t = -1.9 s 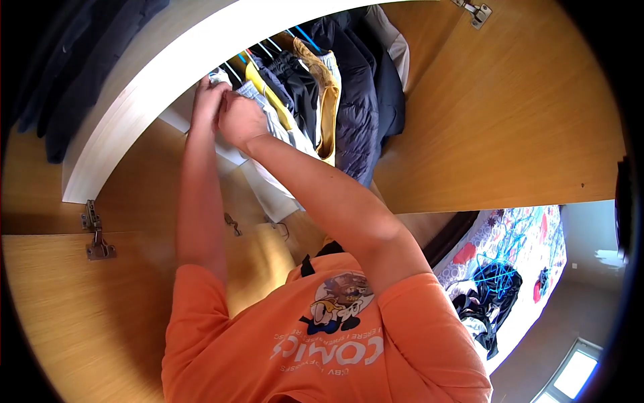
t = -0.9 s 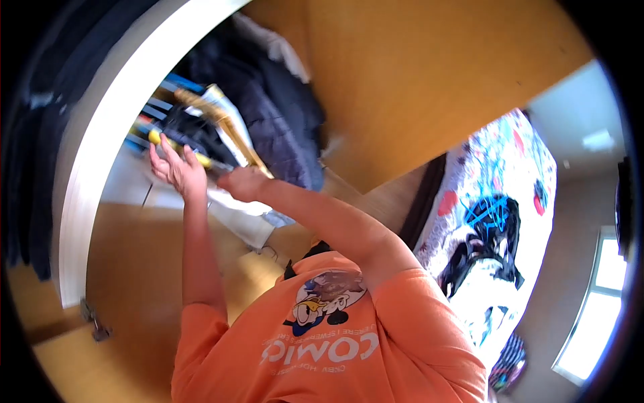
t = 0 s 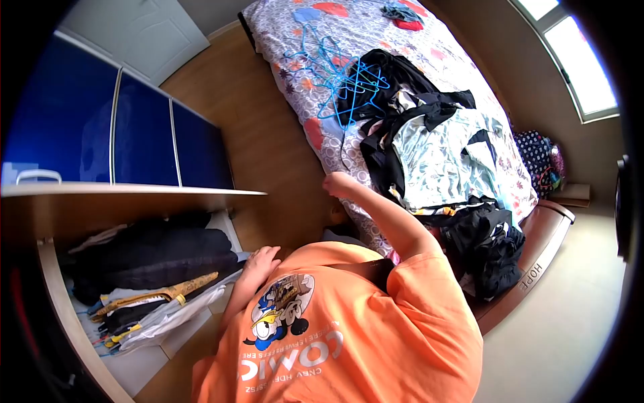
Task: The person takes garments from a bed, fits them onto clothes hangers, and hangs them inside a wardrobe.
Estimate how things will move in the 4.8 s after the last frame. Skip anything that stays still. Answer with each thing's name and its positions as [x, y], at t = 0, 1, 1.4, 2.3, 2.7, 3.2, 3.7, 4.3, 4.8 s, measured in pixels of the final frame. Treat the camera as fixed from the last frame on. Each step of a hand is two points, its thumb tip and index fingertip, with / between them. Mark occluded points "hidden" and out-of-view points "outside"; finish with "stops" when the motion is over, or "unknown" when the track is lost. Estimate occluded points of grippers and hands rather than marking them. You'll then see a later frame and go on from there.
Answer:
pale patterned pants: [448, 161] [448, 161] [448, 161] [448, 161] [447, 157] [446, 160] [448, 152] [384, 186] [335, 212]
blue plastic hanger: [344, 99] [348, 85] [347, 80] [377, 120] [391, 152] [386, 153] [382, 187] [187, 242] [98, 327]
left hand: [278, 262]/[277, 247] [325, 248]/[321, 239] [325, 237]/[321, 229] [334, 166]/[342, 134] [345, 191]/[345, 182] [336, 196]/[336, 190] [321, 219]/[324, 211] [230, 262]/[225, 263] [245, 226]/[251, 224]
right hand: [325, 190]/[326, 190] [340, 122]/[343, 124] [335, 117]/[334, 120] [381, 167]/[379, 175] [403, 183]/[413, 186] [417, 188]/[420, 192] [394, 169]/[402, 171] [313, 222]/[319, 225] [248, 281]/[258, 274]

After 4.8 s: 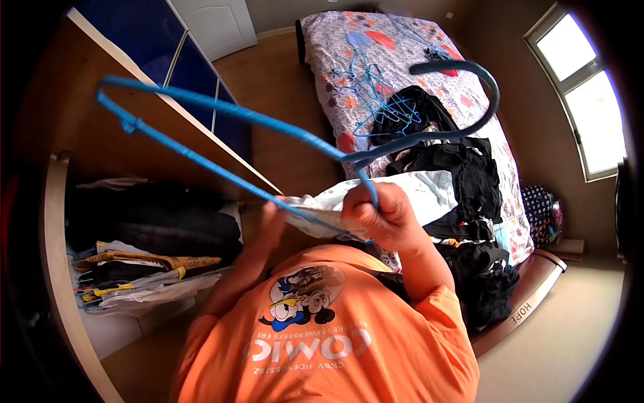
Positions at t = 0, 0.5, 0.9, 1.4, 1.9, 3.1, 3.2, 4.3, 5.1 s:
pale patterned pants: [387, 199] [310, 212] [291, 206] [289, 205] [322, 214] [305, 212] [304, 210] [307, 209] [235, 218]
blue plastic hanger: [272, 151] [295, 149] [297, 172] [325, 194] [335, 190] [295, 172] [282, 175] [283, 182] [193, 178]
left hand: [289, 204]/[292, 205] [247, 214]/[250, 203] [190, 178]/[201, 167] [205, 172]/[211, 178] [284, 191]/[270, 180] [228, 206]/[227, 196] [218, 208]/[216, 200] [200, 220]/[199, 216] [100, 251]/[103, 242]
right hand: [350, 213]/[349, 215] [350, 186]/[349, 187] [359, 190]/[356, 188] [393, 199]/[391, 197] [380, 190]/[383, 187] [366, 198]/[377, 192] [375, 194]/[387, 188] [391, 169]/[401, 158] [324, 156]/[325, 145]

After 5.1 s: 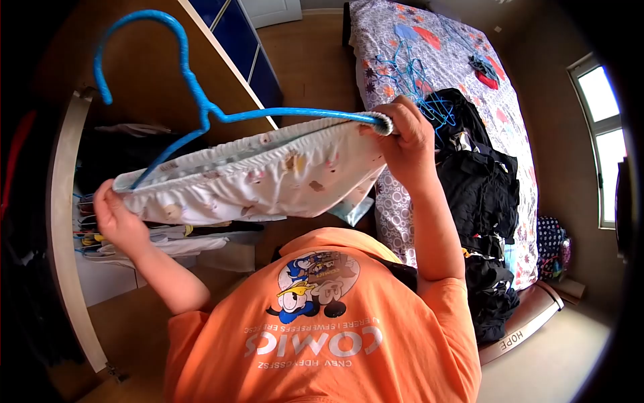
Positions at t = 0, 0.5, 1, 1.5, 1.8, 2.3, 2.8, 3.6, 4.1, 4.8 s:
pale patterned pants: [262, 176] [296, 169] [325, 159] [304, 172] [313, 173] [314, 179] [309, 172] [301, 185] [294, 198] [249, 242]
blue plastic hanger: [226, 123] [276, 118] [313, 131] [295, 118] [303, 126] [311, 129] [289, 137] [262, 163] [257, 177] [175, 255]
left hand: [108, 190]/[112, 181] [175, 170]/[175, 171] [223, 181]/[209, 168] [204, 177]/[199, 168] [204, 180]/[199, 176] [166, 187]/[189, 192] [211, 189]/[193, 170] [220, 202]/[214, 196] [211, 216]/[205, 212] [169, 271]/[164, 268]
right hand: [370, 127]/[374, 116] [384, 131]/[389, 119] [433, 101]/[424, 109] [391, 123]/[397, 117] [403, 122]/[408, 121] [409, 121]/[413, 118] [394, 123]/[401, 116] [363, 133]/[359, 126] [352, 150]/[354, 132] [261, 221]/[251, 218]

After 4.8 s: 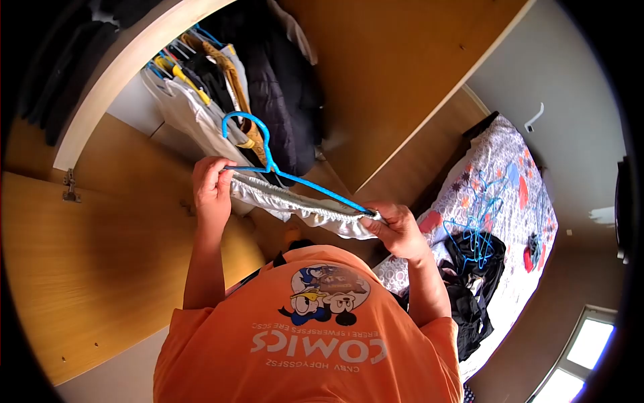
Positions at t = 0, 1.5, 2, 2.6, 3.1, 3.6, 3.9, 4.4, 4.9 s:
pale patterned pants: [297, 209] [202, 119] [206, 123] [211, 135] [219, 141] [219, 141] [219, 141] [219, 141] hidden
blue plastic hanger: [277, 174] [141, 92] [148, 78] [156, 83] [161, 74] hidden hidden hidden hidden
left hand: [232, 170]/[231, 163] [157, 97]/[154, 90] [158, 77]/[157, 74] [166, 83]/[163, 78] [199, 94]/[182, 84] [335, 202]/[343, 194] [379, 259]/[386, 256] [408, 277]/[413, 273] [427, 261]/[430, 259]
right hand: [363, 222]/[355, 210] [160, 126]/[165, 114] [162, 100]/[165, 91] [175, 107]/[175, 98] [233, 147]/[232, 143] [386, 219]/[382, 219] [414, 277]/[411, 278] [418, 296]/[415, 296] [454, 270]/[452, 270]

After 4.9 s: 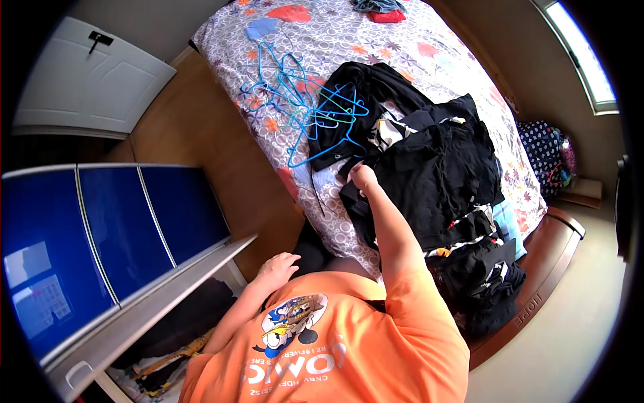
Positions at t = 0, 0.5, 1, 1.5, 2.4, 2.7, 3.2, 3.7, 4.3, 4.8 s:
blue plastic hanger: [322, 93] [323, 97] [325, 105] [321, 107] [303, 183] [312, 236] [367, 224] [389, 212] [453, 177] [401, 186]
black garment: [435, 181] [435, 181] [435, 181] [435, 181] [435, 181] [435, 181] [435, 181] [430, 178] [458, 193] [333, 278]
left hand: [296, 269]/[298, 258] [275, 236]/[277, 228] [275, 237]/[276, 227] [281, 254]/[283, 245] [276, 212]/[265, 185] [305, 239]/[304, 235] [315, 248]/[318, 234] [313, 268]/[315, 258] [340, 262]/[344, 238] [281, 283]/[282, 282]
right hand: [350, 171]/[351, 172] [339, 121]/[339, 112] [343, 136]/[344, 135] [345, 148]/[345, 144] [359, 195]/[368, 206] [360, 245]/[369, 246] [374, 230]/[381, 233] [385, 234]/[388, 229] [427, 233]/[420, 226] [397, 330]/[379, 325]

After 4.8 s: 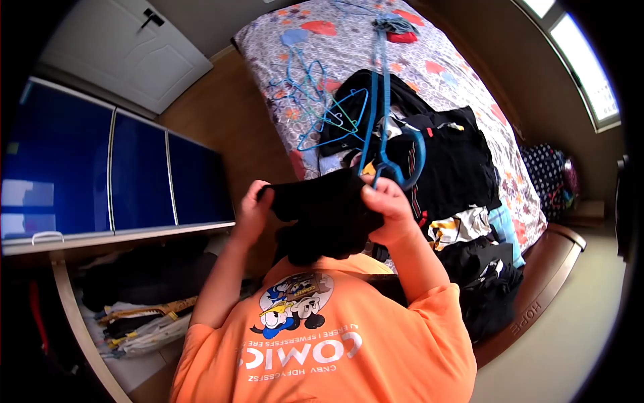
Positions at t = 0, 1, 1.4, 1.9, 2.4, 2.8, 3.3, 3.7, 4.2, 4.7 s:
blue plastic hanger: [380, 121] [199, 195] [166, 228] [182, 241] [171, 268] [194, 275] [181, 298] [189, 297] [206, 253] [213, 246]
black garment: [320, 214] [215, 249] [215, 261] [240, 268] [213, 282] [240, 271] [258, 278] [246, 289] [236, 274] [234, 274]
left hand: [272, 191]/[273, 192] [155, 260]/[157, 267] [149, 273]/[150, 276] [186, 281]/[177, 275] [182, 269]/[175, 266] [172, 262]/[171, 254] [240, 309]/[250, 290] [238, 281]/[241, 277] [181, 263]/[184, 260] [172, 276]/[185, 278]
right hand: [363, 187]/[348, 188] [199, 251]/[197, 244] [182, 278]/[189, 275] [199, 282]/[210, 296] [195, 308]/[214, 319] [224, 294]/[243, 303] [214, 324]/[231, 321] [223, 324]/[241, 332] [245, 293]/[267, 309] [246, 278]/[267, 293]

